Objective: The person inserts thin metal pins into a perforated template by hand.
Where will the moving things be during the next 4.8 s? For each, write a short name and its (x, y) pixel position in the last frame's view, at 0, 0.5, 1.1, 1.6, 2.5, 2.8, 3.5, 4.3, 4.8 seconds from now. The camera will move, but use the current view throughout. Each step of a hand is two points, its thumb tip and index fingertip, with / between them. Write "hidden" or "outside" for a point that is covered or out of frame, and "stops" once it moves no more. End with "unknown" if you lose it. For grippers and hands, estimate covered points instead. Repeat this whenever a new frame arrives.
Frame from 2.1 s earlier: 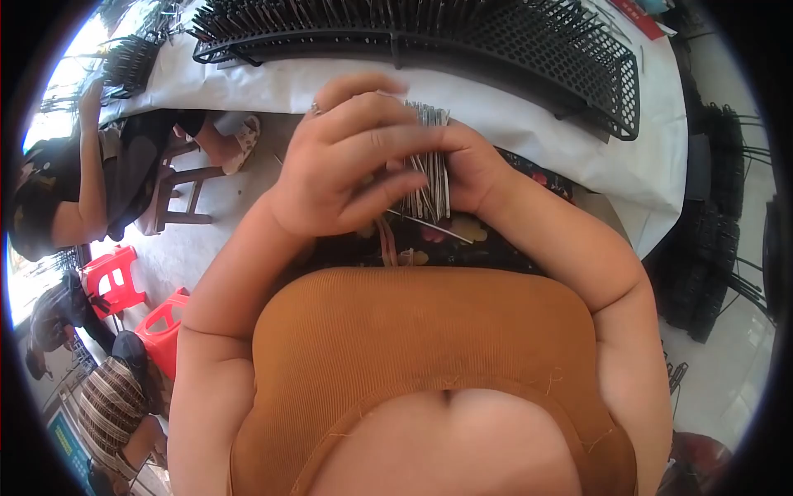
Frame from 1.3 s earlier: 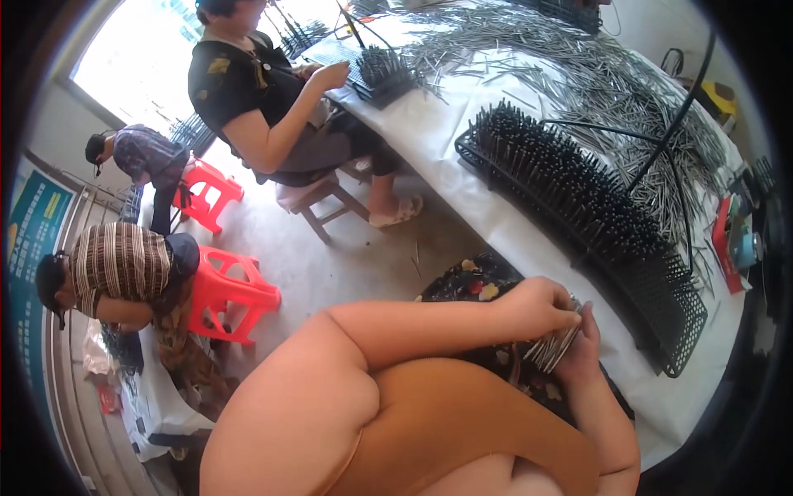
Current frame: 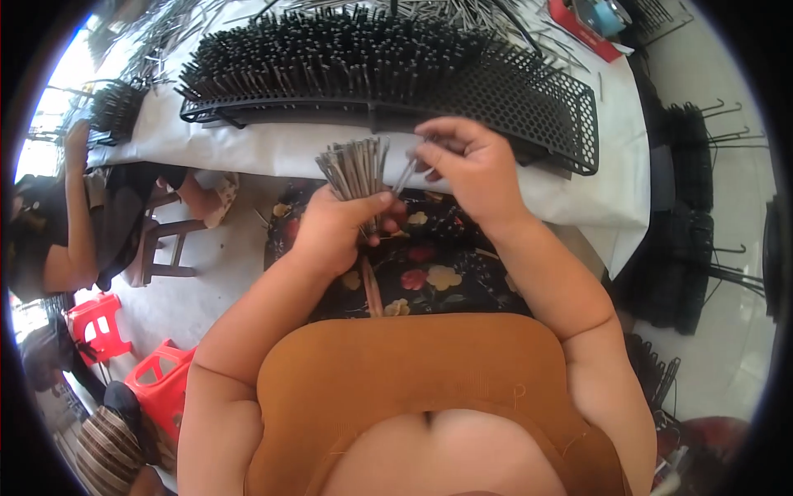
bundle of thin metal pins: (356, 177) (361, 177) (366, 174) hidden hidden (359, 180) (388, 144) stops
right hand: (423, 145)/(420, 132) (476, 74)/(478, 52) (455, 65)/(455, 42) (462, 69)/(453, 33) (502, 37)/(500, 18) (602, 88)/(614, 74) (488, 125)/(502, 91) (495, 38)/(495, 27) (465, 36)/(461, 22)

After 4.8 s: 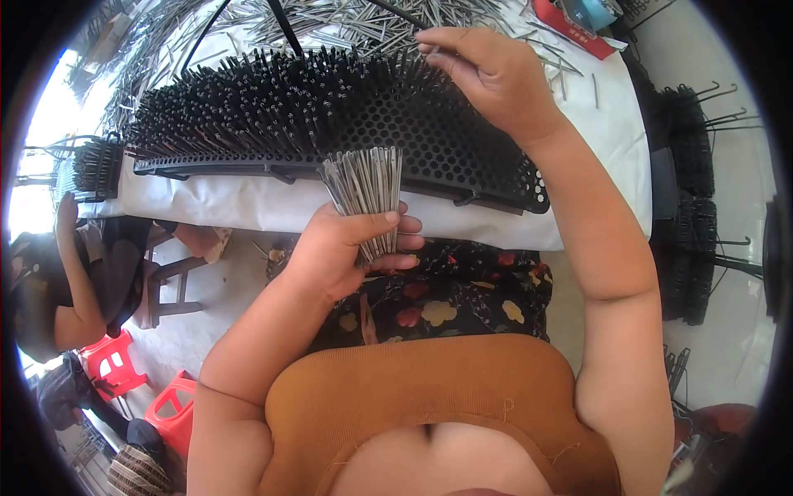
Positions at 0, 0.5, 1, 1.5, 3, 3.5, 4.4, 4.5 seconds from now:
right hand: (431, 59)/(424, 44) (410, 158)/(404, 122) (411, 179)/(404, 152) (495, 83)/(487, 71) (454, 57)/(442, 38) (478, 71)/(472, 50) (473, 72)/(462, 57) (472, 73)/(462, 61)

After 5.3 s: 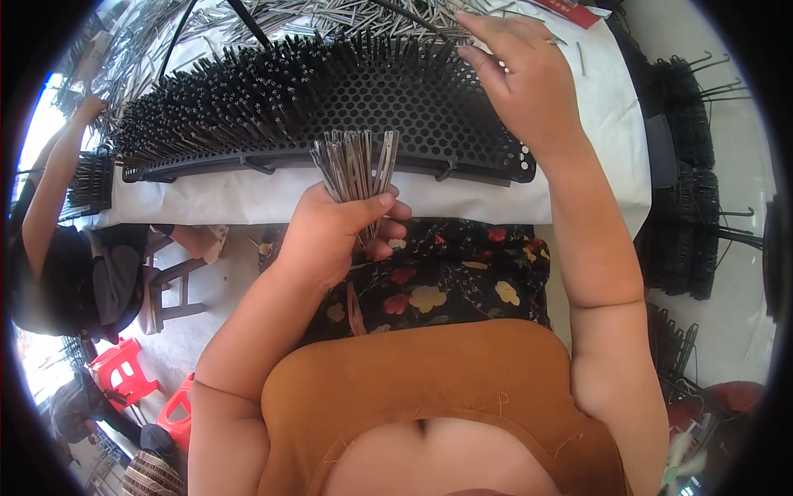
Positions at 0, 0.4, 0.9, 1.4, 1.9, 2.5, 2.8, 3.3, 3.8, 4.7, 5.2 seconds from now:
bundle of thin metal pins: (357, 174) (356, 170) (351, 171) (334, 174) (342, 174) (331, 169) (347, 180) (343, 175) (344, 176) (348, 176) (339, 169)
left hand: (385, 196)/(390, 193) (387, 190)/(394, 187) (379, 194)/(384, 188) (361, 196)/(370, 188) (365, 189)/(380, 184) (363, 188)/(369, 179) (380, 202)/(388, 186) (373, 197)/(382, 194) (374, 197)/(383, 195) (374, 194)/(386, 186) (366, 189)/(371, 184)
right hand: (462, 47)/(454, 22) (483, 37)/(483, 3) (458, 40)/(453, 14) (428, 27)/(421, 3) (378, 32)/(365, 14) (382, 122)/(378, 75) (377, 145)/(365, 119) (478, 29)/(476, 14) (480, 26)/(474, 10) (428, 52)/(421, 39) (418, 37)/(410, 16)

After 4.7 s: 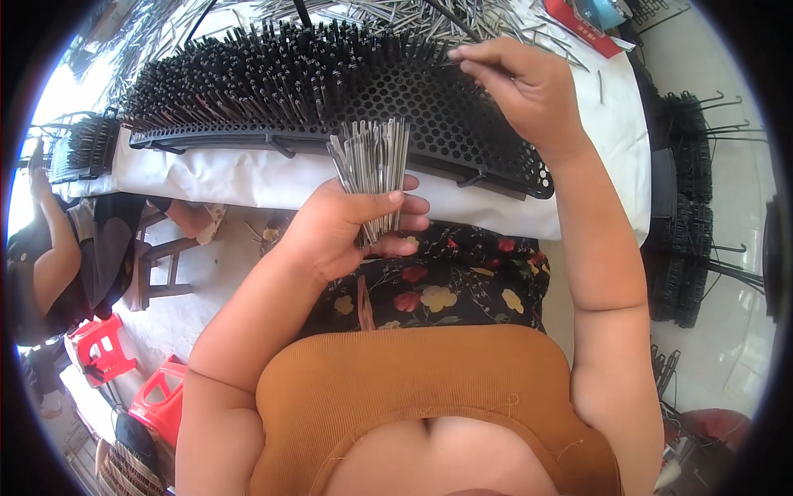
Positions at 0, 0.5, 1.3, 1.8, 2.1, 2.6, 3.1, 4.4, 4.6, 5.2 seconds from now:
bundle of thin metal pins: (372, 169) (363, 161) (369, 167) (367, 163) (366, 165) (365, 164) (375, 167) (355, 160) stops
left hand: (398, 190)/(407, 184) (388, 184)/(393, 180) (398, 194)/(406, 188) (393, 189)/(397, 185) (391, 191)/(395, 187) (390, 188)/(394, 184) (403, 195)/(412, 184) (385, 180)/(394, 182) stops
right hand: (469, 59)/(465, 46) (462, 44)/(458, 22) (507, 89)/(508, 81) (515, 69)/(517, 59) (489, 42)/(480, 29) (496, 46)/(493, 35) (413, 149)/(402, 114) (490, 51)/(493, 34) (486, 49)/(487, 35) (463, 44)/(468, 39)

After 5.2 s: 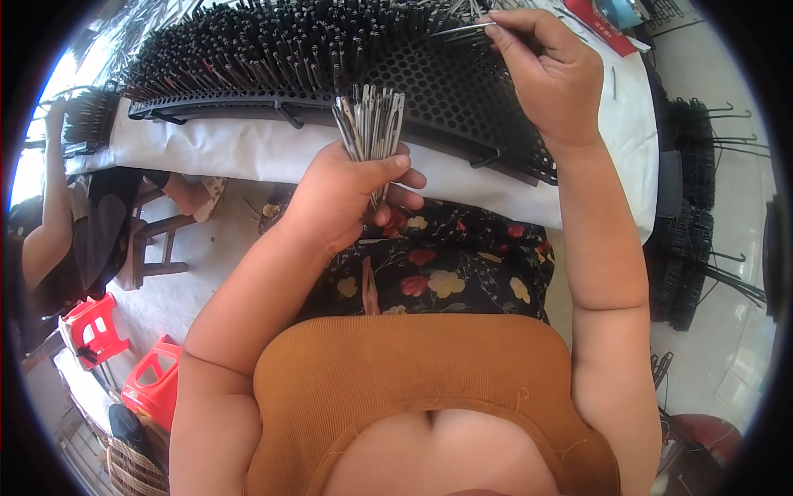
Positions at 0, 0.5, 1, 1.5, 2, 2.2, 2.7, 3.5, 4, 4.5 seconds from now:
right hand: (492, 24)/(498, 19) (474, 4)/outside (452, 4)/outside (468, 44)/(476, 18) (526, 52)/(524, 38) (533, 66)/(529, 55) (564, 49)/(562, 35) (560, 49)/(554, 37) (559, 49)/(554, 38) (540, 78)/(533, 66)

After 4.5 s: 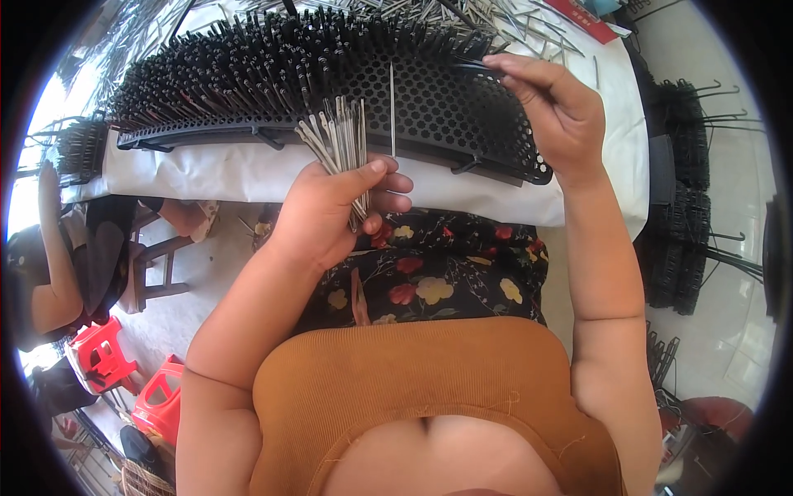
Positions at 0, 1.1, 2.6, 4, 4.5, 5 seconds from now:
bundle of thin metal pins: (339, 144) (345, 141) (296, 188) (357, 156) (372, 153) (361, 153)
left hand: (376, 161)/(389, 167) (378, 163)/(388, 166) (319, 204)/(335, 199) (374, 167)/(393, 167) (386, 176)/(401, 172) (379, 178)/(392, 171)
right hand: (512, 77)/(503, 65) (458, 27)/(452, 8) (377, 24)/outside (408, 16)/outside (399, 135)/(392, 91) (415, 117)/(407, 101)

